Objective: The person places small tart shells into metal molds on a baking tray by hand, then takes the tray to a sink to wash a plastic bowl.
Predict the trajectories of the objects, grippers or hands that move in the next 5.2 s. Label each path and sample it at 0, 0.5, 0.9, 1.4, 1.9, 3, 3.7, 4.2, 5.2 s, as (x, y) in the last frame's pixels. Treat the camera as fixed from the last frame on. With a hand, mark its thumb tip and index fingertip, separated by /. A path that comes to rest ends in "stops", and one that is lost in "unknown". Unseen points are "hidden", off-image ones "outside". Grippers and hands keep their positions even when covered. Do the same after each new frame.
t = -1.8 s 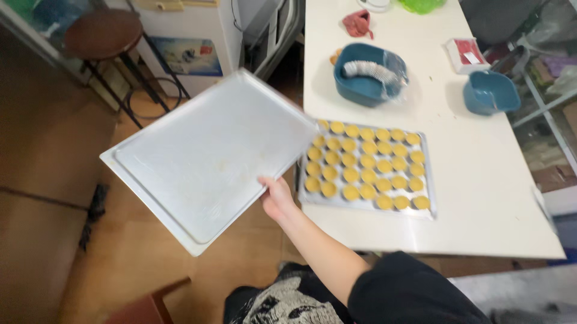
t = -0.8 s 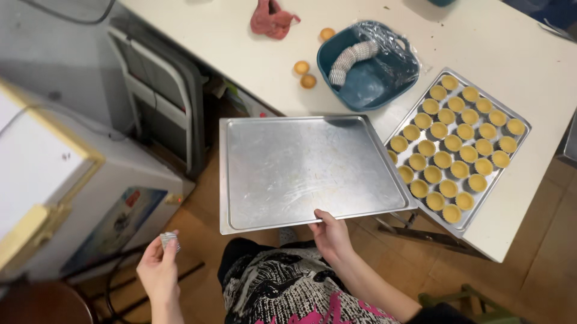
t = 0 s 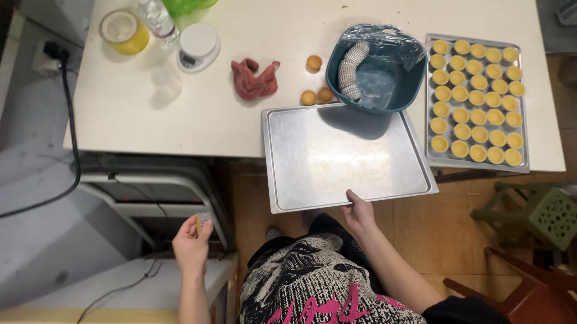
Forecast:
metal baking tray: (345, 157) (341, 110) (337, 108) (331, 96) stops
large teal plastic basin: (375, 68) (375, 68) (375, 68) (375, 68) (375, 68) (360, 11) (363, 8) stops
stack of tart shells: (348, 79) (348, 79) (348, 79) (348, 79) (348, 79) (348, 79) (347, 12) (347, 13) (291, 106)
stack of tart shells: (358, 53) (358, 53) (358, 53) (358, 53) (358, 53) (358, 53) outside (365, 0) (317, 100)
tart shell in foil mold: (203, 222) (250, 137) (257, 100) (309, 114) (306, 108) (289, 72) stops
left hand: (209, 222)/(203, 214) (256, 138)/(250, 130) (263, 97)/(259, 95) (317, 122)/(311, 108) (316, 116)/(308, 99) (357, 21)/outside (352, 28)/(344, 9) outside/(356, 6) (301, 108)/(287, 95)
right hand: (350, 192)/(348, 194) (347, 148)/(347, 150) (347, 155)/(343, 158) (346, 157)/(345, 175) (317, 138)/(333, 115) (357, 56)/(378, 42) (360, 20)/outside (360, 24)/(367, 3) (323, 108)/(338, 90)

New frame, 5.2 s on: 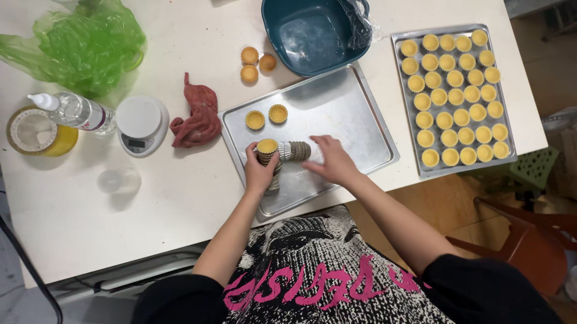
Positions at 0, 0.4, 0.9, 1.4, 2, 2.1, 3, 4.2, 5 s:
stack of tart shells: (269, 160) (267, 162) (256, 156) (263, 161) stops
stack of tart shells: (296, 151) (308, 149) (326, 151) (325, 144) (339, 118) (339, 118) (334, 118) (318, 148) (323, 151)
tart shell in foil mold: hidden hidden hidden hidden (335, 158) (336, 155) (297, 107) stops
tart shell in foil mold: hidden hidden hidden hidden hidden hidden hidden (351, 136) (343, 108)
left hand: (279, 155)/(259, 142) (272, 154)/(253, 146) (284, 154)/(281, 140) (314, 137)/(321, 135) (322, 155)/(328, 159) (318, 155)/(326, 158) (307, 128)/(300, 119) (334, 151)/(316, 141) (330, 147)/(322, 141)
right hand: (304, 157)/(315, 131) (301, 163)/(302, 137) (323, 162)/(325, 144) (329, 168)/(323, 132) (337, 173)/(326, 152) (338, 172)/(326, 152) (331, 131)/(332, 114) (352, 134)/(343, 130) (357, 146)/(344, 150)

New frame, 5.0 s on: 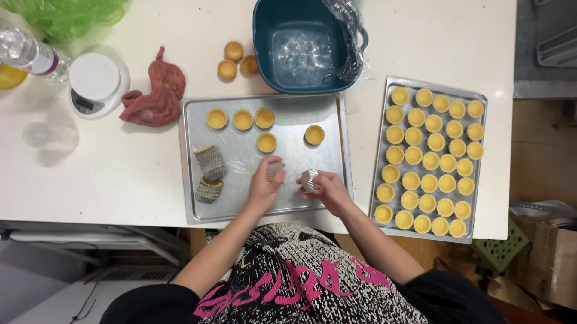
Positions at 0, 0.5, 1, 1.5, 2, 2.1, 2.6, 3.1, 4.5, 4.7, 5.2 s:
stack of tart shells: (209, 162) (209, 162) (209, 162) (209, 162) (209, 162) (209, 162) (209, 162) (209, 162) (215, 159) (218, 160) (231, 175)
stack of tart shells: (275, 171) (294, 183) (273, 179) (286, 189) hidden hidden hidden hidden hidden hidden hidden
tart shell in foil mold: (266, 142) (266, 142) (266, 142) (266, 142) (266, 142) (266, 142) (266, 142) (310, 143) (326, 114) stops
tart shell in foil mold: (314, 135) (314, 135) (314, 135) (314, 135) (314, 135) (314, 135) (312, 128) (294, 116) stops
tart shell in foil mold: (309, 180) (325, 172) (325, 172) (325, 172) (325, 172) (325, 172) (325, 172) (325, 172) (329, 163) (334, 135) (334, 135)
tart shell in foil mold: hidden hidden (306, 180) (305, 160) (305, 140) stops
tart shell in foil mold: hidden hidden hidden hidden (295, 150) (294, 146) (275, 119) stops
tart shell in foil mold: hidden hidden hidden hidden (255, 164) (252, 162) (250, 151) (288, 147) (307, 108) stops
left hand: (284, 169)/(280, 160) (291, 171)/(294, 173) (265, 166)/(278, 169) (277, 179)/(286, 185) (247, 156)/(252, 153) (244, 156)/(246, 152) (260, 157)/(252, 146) (287, 156)/(292, 146) (220, 152)/(209, 136) (222, 150)/(212, 136) (240, 176)/(234, 159)
right hand: (314, 176)/(301, 176) (294, 198)/(295, 170) (305, 190)/(307, 165) (285, 201)/(285, 179) (296, 162)/(295, 141) (296, 158)/(291, 142) (303, 139)/(311, 114) (306, 159)/(308, 136) (325, 168)/(345, 155) (329, 156)/(355, 143) (233, 193)/(239, 159)

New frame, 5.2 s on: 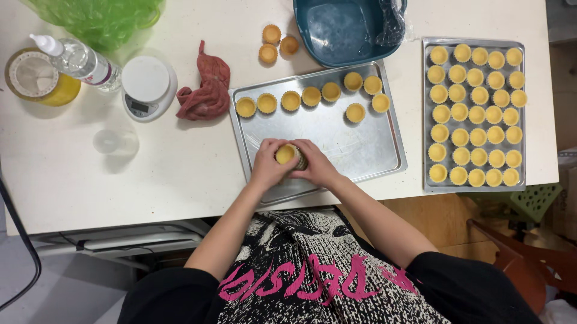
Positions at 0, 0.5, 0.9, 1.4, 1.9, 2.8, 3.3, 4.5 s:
stack of tart shells: (289, 157) (281, 151) (281, 143) (274, 145) (259, 140) (282, 154) (285, 155) hidden
tart shell in foil mold: hidden hidden hidden (286, 148) (312, 120) stops
short stack of tart shells: hidden hidden hidden hidden (300, 143) (320, 140) stops
left hand: (296, 158)/(286, 143) (282, 148)/(279, 140) (276, 142)/(277, 132) (275, 142)/(276, 135) (269, 146)/(262, 128) (290, 156)/(286, 141) (280, 151)/(277, 138) (280, 152)/(283, 137)
right hand: (289, 175)/(291, 142) (290, 166)/(292, 151) (280, 155)/(281, 141) (288, 158)/(284, 147) (291, 149)/(297, 121) (293, 149)/(282, 151) (296, 152)/(281, 152) (314, 159)/(320, 133)

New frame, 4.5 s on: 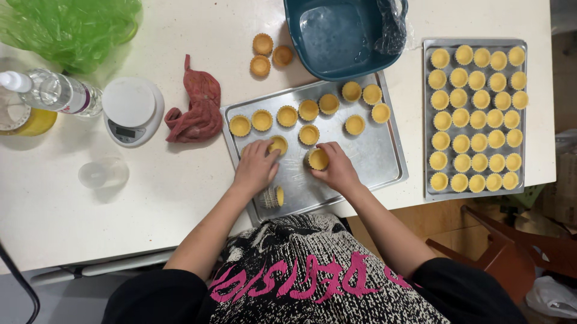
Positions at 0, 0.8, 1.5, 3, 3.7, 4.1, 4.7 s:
short stack of tart shells: (317, 159) (304, 201) (317, 188) (357, 185) (341, 181) hidden hidden
tart shell in foil mold: hidden (321, 195) (333, 121) stops
tart shell in foil mold: hidden hidden hidden hidden hidden (343, 173) (341, 152)
tart shell in foil mold: hidden hidden hidden hidden hidden (308, 176) (301, 159)
left hand: (277, 166)/(279, 151) (312, 210)/(305, 187) (322, 184)/(314, 174) (338, 166)/(341, 169) (323, 166)/(328, 168) (298, 165)/(308, 166) (285, 186)/(271, 168)
right hand: (312, 171)/(317, 144) (324, 197)/(313, 192) (329, 175)/(319, 175) (352, 194)/(353, 170) (336, 193)/(331, 168) (339, 185)/(336, 163) (330, 188)/(331, 169)

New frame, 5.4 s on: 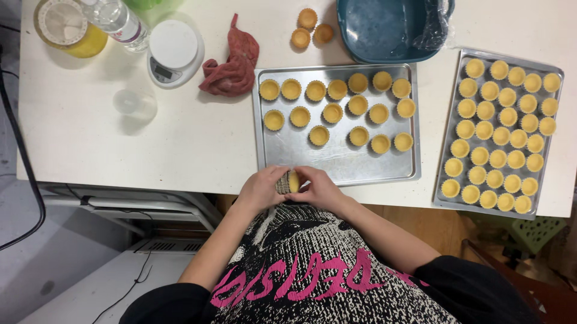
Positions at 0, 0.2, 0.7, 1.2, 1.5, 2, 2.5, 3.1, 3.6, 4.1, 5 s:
short stack of tart shells: (288, 183) (266, 180) (275, 167) (294, 177) (314, 175) (311, 175) (303, 180) (314, 176) (311, 181) hidden hidden
tart shell in foil mold: hidden (297, 177) (299, 145) stops
tart shell in foil mold: hidden hidden hidden hidden (273, 156) (277, 144) stops
tart shell in foil mold: hidden hidden hidden hidden hidden hidden hidden hidden hidden (334, 170) (319, 158)
left hand: (288, 194)/(288, 167) (275, 192)/(270, 165) (285, 180)/(274, 154) (301, 182)/(294, 160) (276, 161)/(276, 149) (306, 182)/(303, 156) (305, 181)/(304, 167) (288, 176)/(285, 156) (321, 189)/(316, 168) (315, 171)/(310, 157) (302, 173)/(295, 155)
right hand: (289, 196)/(289, 168) (289, 191)/(293, 170) (293, 175)/(300, 153) (304, 165)/(292, 168) (324, 162)/(310, 169) (322, 164)/(308, 165) (312, 168)/(303, 183) (324, 165)/(309, 169) (323, 172)/(310, 177) (344, 165)/(329, 165) (339, 161)/(336, 153)

